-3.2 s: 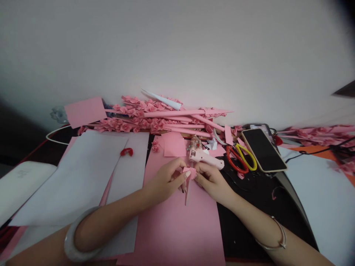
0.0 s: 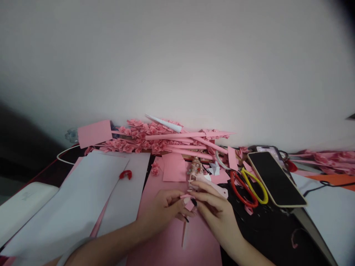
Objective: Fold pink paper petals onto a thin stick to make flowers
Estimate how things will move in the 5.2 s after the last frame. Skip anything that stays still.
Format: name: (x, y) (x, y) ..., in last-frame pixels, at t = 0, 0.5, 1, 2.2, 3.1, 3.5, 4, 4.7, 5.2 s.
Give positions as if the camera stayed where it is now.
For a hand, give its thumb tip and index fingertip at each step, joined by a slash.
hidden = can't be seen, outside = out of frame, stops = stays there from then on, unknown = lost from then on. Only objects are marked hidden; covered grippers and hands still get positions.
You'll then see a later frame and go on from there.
small folded pink paper: (188, 202) (190, 204) (186, 201) (191, 210) (191, 216) (193, 213) (191, 217) (188, 198) (188, 206)
left hand: (193, 199)/(194, 207) (191, 198)/(195, 207) (189, 197)/(192, 202) (197, 216)/(192, 231) (196, 222)/(190, 238) (193, 215)/(188, 229) (198, 221)/(190, 236) (188, 200)/(189, 211) (194, 213)/(194, 226)
right hand: (197, 200)/(188, 194) (197, 201)/(189, 199) (199, 208)/(187, 199) (195, 207)/(186, 196) (190, 210)/(193, 218) (203, 208)/(189, 217) (190, 209)/(199, 222) (204, 196)/(194, 195) (191, 205)/(193, 207)

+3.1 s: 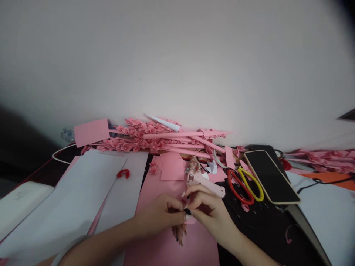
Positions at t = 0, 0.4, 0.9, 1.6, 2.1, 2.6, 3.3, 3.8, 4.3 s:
small folded pink paper: (189, 214) (191, 210) (189, 215) (185, 196) (186, 204) (186, 202) (187, 200) (189, 215) (189, 221)
left hand: (193, 219)/(188, 235) (190, 212)/(186, 226) (195, 218)/(188, 233) (186, 197)/(187, 209) (192, 211)/(192, 223) (191, 204)/(191, 220) (189, 203)/(191, 217) (194, 219)/(189, 230) (193, 223)/(189, 236)
right hand: (188, 207)/(191, 215) (200, 205)/(186, 214) (188, 207)/(197, 219) (201, 194)/(192, 193) (189, 202)/(191, 204) (202, 194)/(188, 201) (201, 198)/(189, 201) (189, 206)/(195, 220) (187, 210)/(195, 224)

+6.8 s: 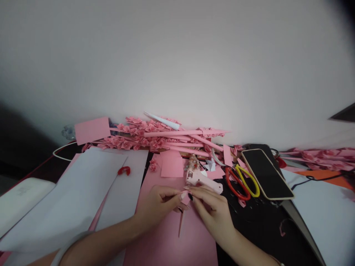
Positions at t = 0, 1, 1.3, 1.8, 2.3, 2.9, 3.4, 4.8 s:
small folded pink paper: (186, 197) (183, 197) (183, 197) (184, 198) (186, 204) stops
left hand: (186, 194)/(190, 199) (186, 190)/(184, 201) (187, 193)/(187, 200) (187, 197)/(188, 199) (192, 211)/(190, 213) (189, 208)/(189, 212) (188, 210)/(188, 216) (189, 204)/(186, 209)
right hand: (194, 196)/(186, 192) (194, 204)/(182, 195) (197, 201)/(184, 193) (198, 202)/(185, 196) (191, 198)/(196, 210) (189, 201)/(183, 197) (187, 204)/(183, 208) (192, 192)/(187, 198)

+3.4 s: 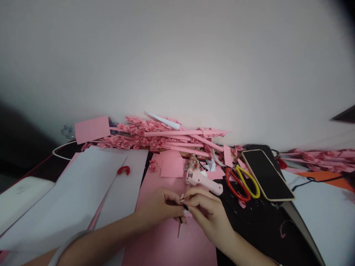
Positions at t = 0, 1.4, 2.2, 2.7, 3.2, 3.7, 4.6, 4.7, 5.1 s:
small folded pink paper: (186, 208) (187, 205) (182, 197) (185, 200) (183, 203) (185, 195) (184, 197) stops
left hand: (187, 210)/(188, 216) (189, 204)/(186, 209) (188, 194)/(183, 203) (189, 200)/(186, 205) (186, 207)/(185, 207) (185, 198)/(184, 198) (182, 198)/(182, 203) (182, 199)/(182, 205) (183, 197)/(181, 196)
right hand: (187, 204)/(183, 208) (192, 192)/(187, 198) (194, 201)/(180, 193) (194, 196)/(190, 199) (188, 202)/(194, 214) (190, 196)/(191, 198) (189, 197)/(189, 202) stops

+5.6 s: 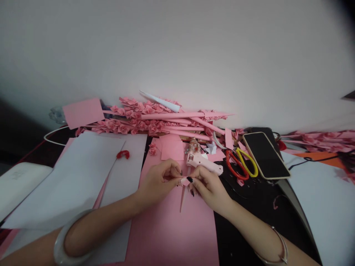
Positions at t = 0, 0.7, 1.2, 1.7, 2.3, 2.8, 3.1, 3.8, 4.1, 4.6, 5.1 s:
left hand: (185, 180)/(178, 176) (186, 176)/(186, 178) (186, 181)/(184, 177) (186, 182)/(181, 177) (188, 190)/(179, 180) (186, 192)/(181, 188) (185, 191)/(181, 189) (184, 188)/(184, 189) (183, 188)/(183, 191) (183, 188)/(183, 191) (179, 189)/(181, 192)
right hand: (191, 177)/(191, 184) (193, 175)/(191, 173) (192, 178)/(193, 178) (193, 176)/(193, 181) (191, 185)/(190, 191) (192, 192)/(189, 196) (192, 191)/(189, 195) (195, 190)/(190, 194) (194, 190)/(191, 193) (193, 190)/(191, 193) (194, 191)/(196, 194)

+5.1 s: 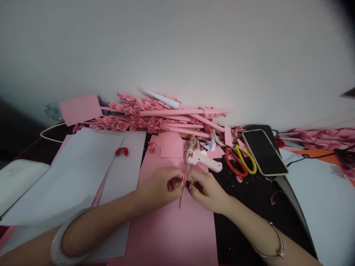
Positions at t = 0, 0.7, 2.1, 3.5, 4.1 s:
left hand: (178, 185)/(180, 189) (179, 184)/(174, 189) (184, 183)/(182, 189) (191, 181)/(186, 190) (186, 175)/(184, 189)
right hand: (193, 187)/(195, 190) (191, 186)/(196, 188) (192, 185)/(191, 190) (185, 178)/(191, 193) (187, 178)/(191, 192)

